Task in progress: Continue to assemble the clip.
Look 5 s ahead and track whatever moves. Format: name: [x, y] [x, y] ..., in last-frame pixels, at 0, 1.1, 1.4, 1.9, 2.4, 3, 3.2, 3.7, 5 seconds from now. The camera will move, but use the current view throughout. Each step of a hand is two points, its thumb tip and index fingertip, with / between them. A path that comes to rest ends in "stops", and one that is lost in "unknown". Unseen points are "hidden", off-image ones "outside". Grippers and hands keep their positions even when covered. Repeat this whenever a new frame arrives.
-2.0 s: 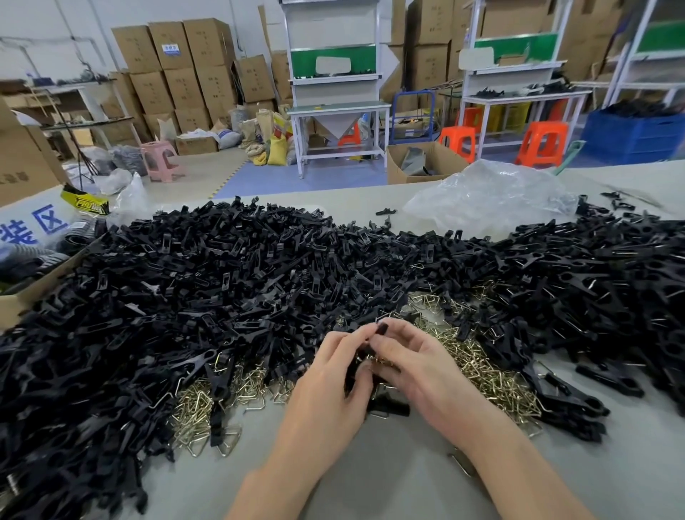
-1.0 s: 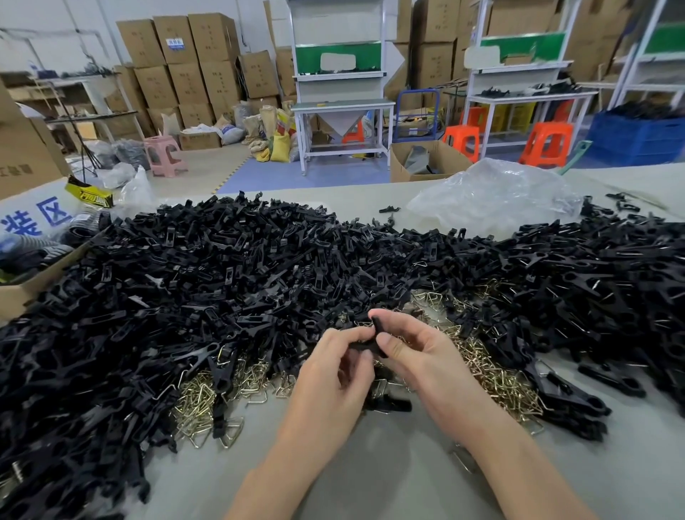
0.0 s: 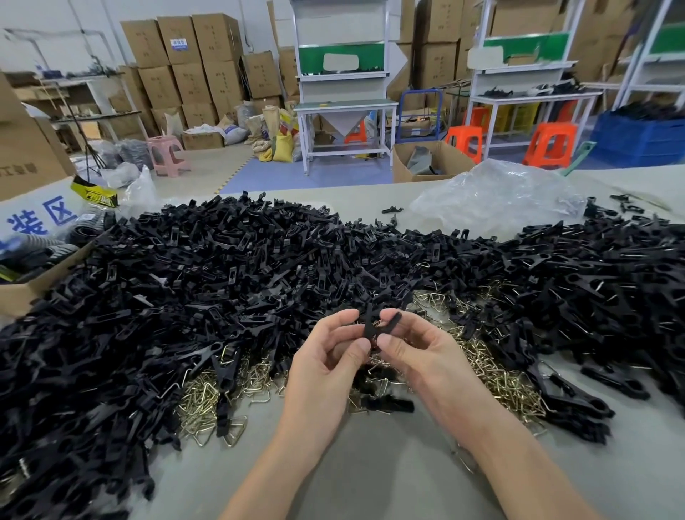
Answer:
black plastic clip: [376, 328] [374, 330] [375, 330] [361, 322] [362, 328] [362, 326] [361, 326] [361, 330] [367, 335]
brass wire spring: hidden hidden hidden hidden hidden [397, 317] [397, 317] [387, 320] [385, 327]
left hand: [364, 344]/[361, 315] [363, 340]/[367, 325] [365, 345]/[371, 327] [354, 341]/[352, 308] [357, 345]/[354, 312] [350, 343]/[354, 311] [350, 343]/[354, 311] [349, 345]/[355, 312] [355, 348]/[364, 317]
right hand: [373, 339]/[374, 316] [368, 349]/[373, 322] [368, 349]/[375, 314] [400, 319]/[395, 294] [394, 349]/[398, 341] [422, 331]/[397, 307] [430, 347]/[393, 294] [411, 329]/[395, 283] [389, 327]/[398, 293]

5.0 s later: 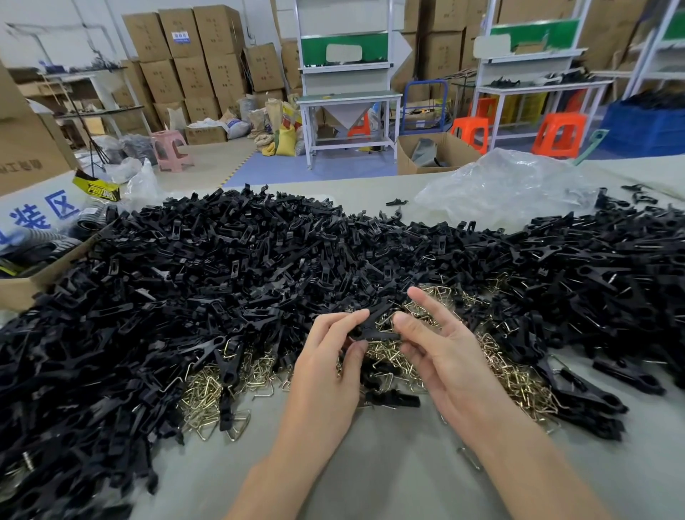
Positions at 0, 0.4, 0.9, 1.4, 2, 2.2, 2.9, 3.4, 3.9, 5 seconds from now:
black plastic clip: [371, 329] [374, 329] [373, 330] [379, 332] [401, 358] [387, 344] [403, 339] [409, 340] [394, 354] [489, 261]
left hand: [360, 342]/[369, 310] [361, 344]/[371, 312] [361, 343]/[371, 311] [365, 344]/[374, 313] [383, 363]/[401, 312] [347, 354]/[379, 305] [388, 374]/[380, 297] [390, 375]/[389, 302] [386, 350]/[404, 334] [373, 350]/[383, 318]
right hand: [394, 320]/[404, 287] [396, 317]/[408, 287] [398, 322]/[402, 289] [389, 321]/[400, 293] [381, 331]/[345, 313] [350, 355]/[331, 346] [365, 325]/[375, 354] [371, 336]/[358, 319] [368, 366]/[353, 351] [514, 222]/[466, 246]

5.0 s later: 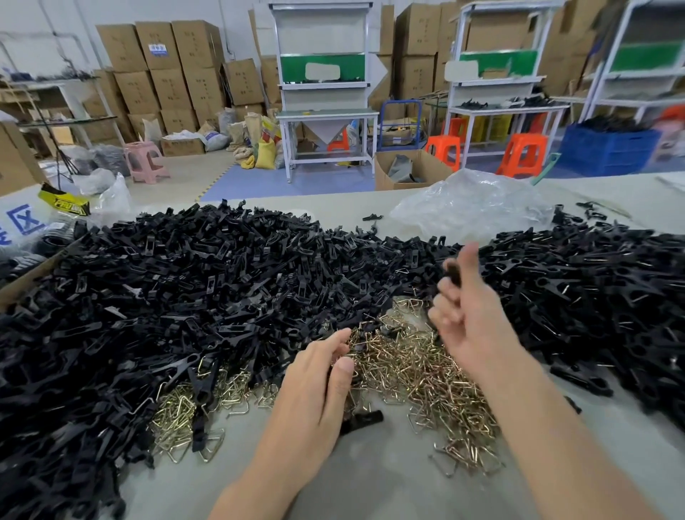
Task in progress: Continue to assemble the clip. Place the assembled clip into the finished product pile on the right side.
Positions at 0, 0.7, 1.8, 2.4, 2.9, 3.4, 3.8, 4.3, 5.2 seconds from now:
black plastic clip half: [362, 421] [318, 365] [292, 354] [299, 355] [302, 354] [299, 356] [299, 355] [338, 381] [328, 380]
black plastic clip: hidden hidden [377, 324] [374, 322] [385, 428] [398, 380] [407, 347] [376, 341] [364, 350]
left hand: [347, 362]/[356, 330] [324, 370]/[316, 358] [304, 343]/[294, 310] [310, 344]/[310, 319] [313, 345]/[315, 321] [310, 346]/[313, 324] [313, 344]/[316, 321] [352, 363]/[367, 346] [356, 356]/[352, 324]
right hand: [474, 239]/[433, 261] [353, 360]/[344, 338] [393, 307]/[380, 306] [395, 308]/[380, 299] [396, 314]/[380, 307] [329, 401]/[357, 423] [425, 302]/[396, 321] [383, 326]/[382, 313] [369, 330]/[359, 325]

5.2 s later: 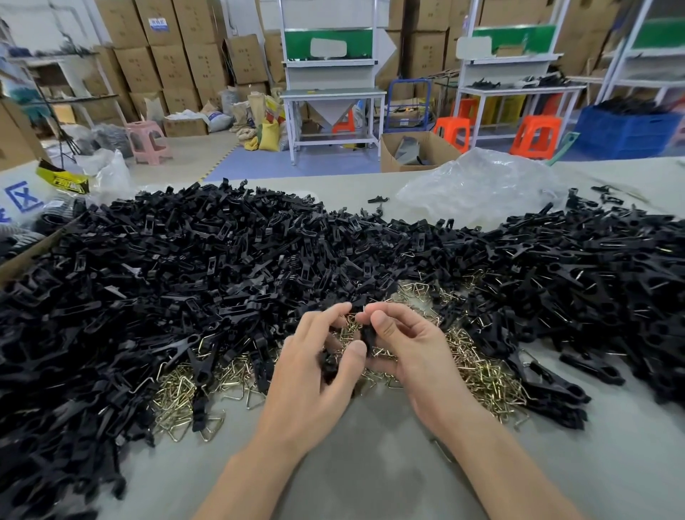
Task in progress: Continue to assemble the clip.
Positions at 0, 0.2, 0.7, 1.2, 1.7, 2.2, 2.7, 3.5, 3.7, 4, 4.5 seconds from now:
black plastic clip half: [330, 365] [333, 352] [339, 322] [348, 320] [347, 316] [356, 324] [323, 303] [330, 304] stops
black plastic clip: [367, 335] [365, 331] [361, 329] [358, 323] [357, 322] [364, 321] [332, 307] [337, 308] stops
brass wire spring: hidden hidden hidden hidden hidden hidden hidden hidden hidden [380, 318] [391, 303]
left hand: [359, 341]/[355, 307] [330, 324]/[339, 302] [339, 326]/[345, 315] [343, 330]/[356, 306] [338, 329]/[352, 303] [370, 347]/[362, 305] [322, 320]/[319, 295] [330, 321]/[329, 297] stops
right hand: [373, 314]/[363, 309] [372, 319]/[362, 300] [366, 324]/[367, 289] [364, 325]/[365, 295] [365, 324]/[365, 295] [376, 318]/[377, 296] [365, 344]/[368, 310] [373, 332]/[368, 313] [360, 359]/[360, 321] [384, 320]/[380, 310] [398, 308]/[391, 303]

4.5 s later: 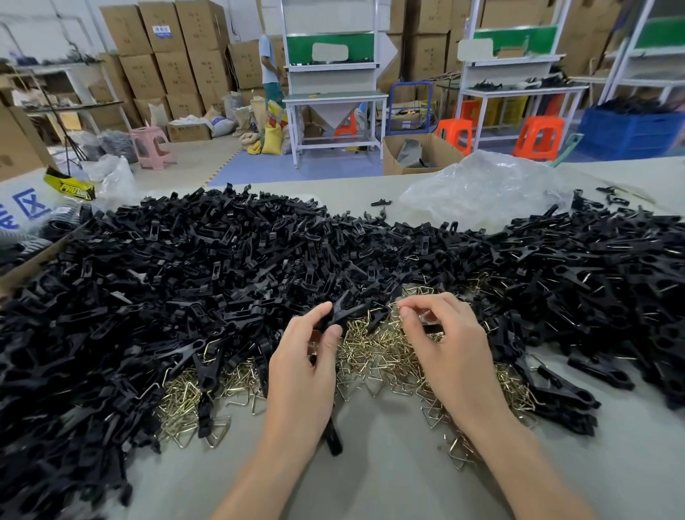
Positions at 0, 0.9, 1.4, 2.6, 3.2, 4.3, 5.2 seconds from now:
black plastic clip half: [336, 309] [340, 308] [341, 308] [359, 322] [369, 323] hidden hidden
black plastic clip: [344, 314] [346, 313] [347, 314] [361, 329] [369, 333] [403, 360] [387, 358]
brass wire spring: [396, 308] [404, 312] [387, 311] [380, 323] [380, 330] hidden hidden
left hand: [336, 327]/[333, 301] [336, 328]/[334, 302] [338, 328]/[335, 302] [342, 336]/[354, 308] [349, 342]/[359, 314] [366, 356]/[397, 329] [382, 376]/[386, 318]
right hand: [403, 312]/[396, 307] [417, 306]/[410, 305] [404, 322]/[387, 308] [388, 322]/[400, 285] [382, 327]/[393, 292] [368, 348]/[337, 314] [358, 340]/[336, 349]

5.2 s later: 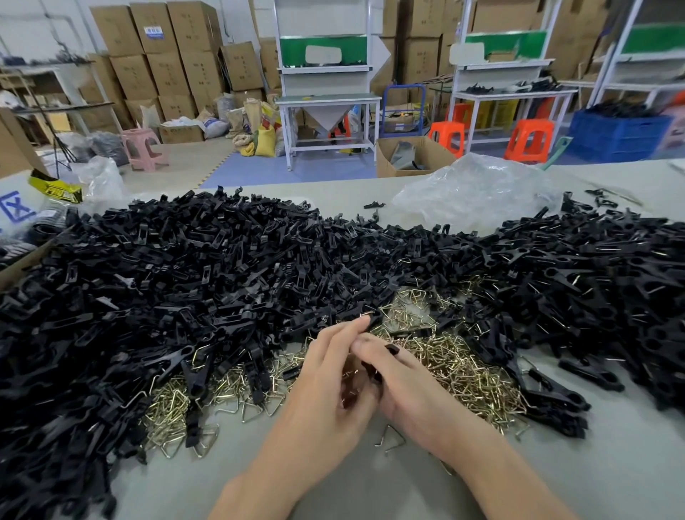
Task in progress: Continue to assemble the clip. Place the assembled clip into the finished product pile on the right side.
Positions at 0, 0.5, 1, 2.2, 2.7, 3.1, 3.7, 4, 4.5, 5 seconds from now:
black plastic clip: [378, 362] [362, 338] hidden hidden hidden hidden hidden hidden hidden hidden
black plastic clip half: hidden hidden hidden hidden [271, 320] [269, 319] [281, 331] [324, 349] [325, 328] [342, 328]
black plastic clip half: hidden hidden hidden hidden hidden [360, 300] [349, 295] [373, 313] [383, 312] [362, 324]
left hand: [373, 381]/[376, 322] [364, 352]/[367, 334] [390, 395]/[374, 331] [289, 329]/[289, 315] [264, 321]/[272, 298] [277, 325]/[270, 291] [300, 332]/[296, 313] [328, 352]/[347, 346] [327, 332]/[336, 310] [338, 333]/[335, 324]
right hand: [348, 344]/[327, 354] [361, 319]/[323, 350] [469, 223]/[444, 230] [356, 344]/[352, 332] [381, 331]/[376, 320] [355, 313]/[351, 290] [345, 305]/[347, 291] [360, 326]/[355, 317] [377, 316]/[370, 315] [346, 338]/[343, 324]

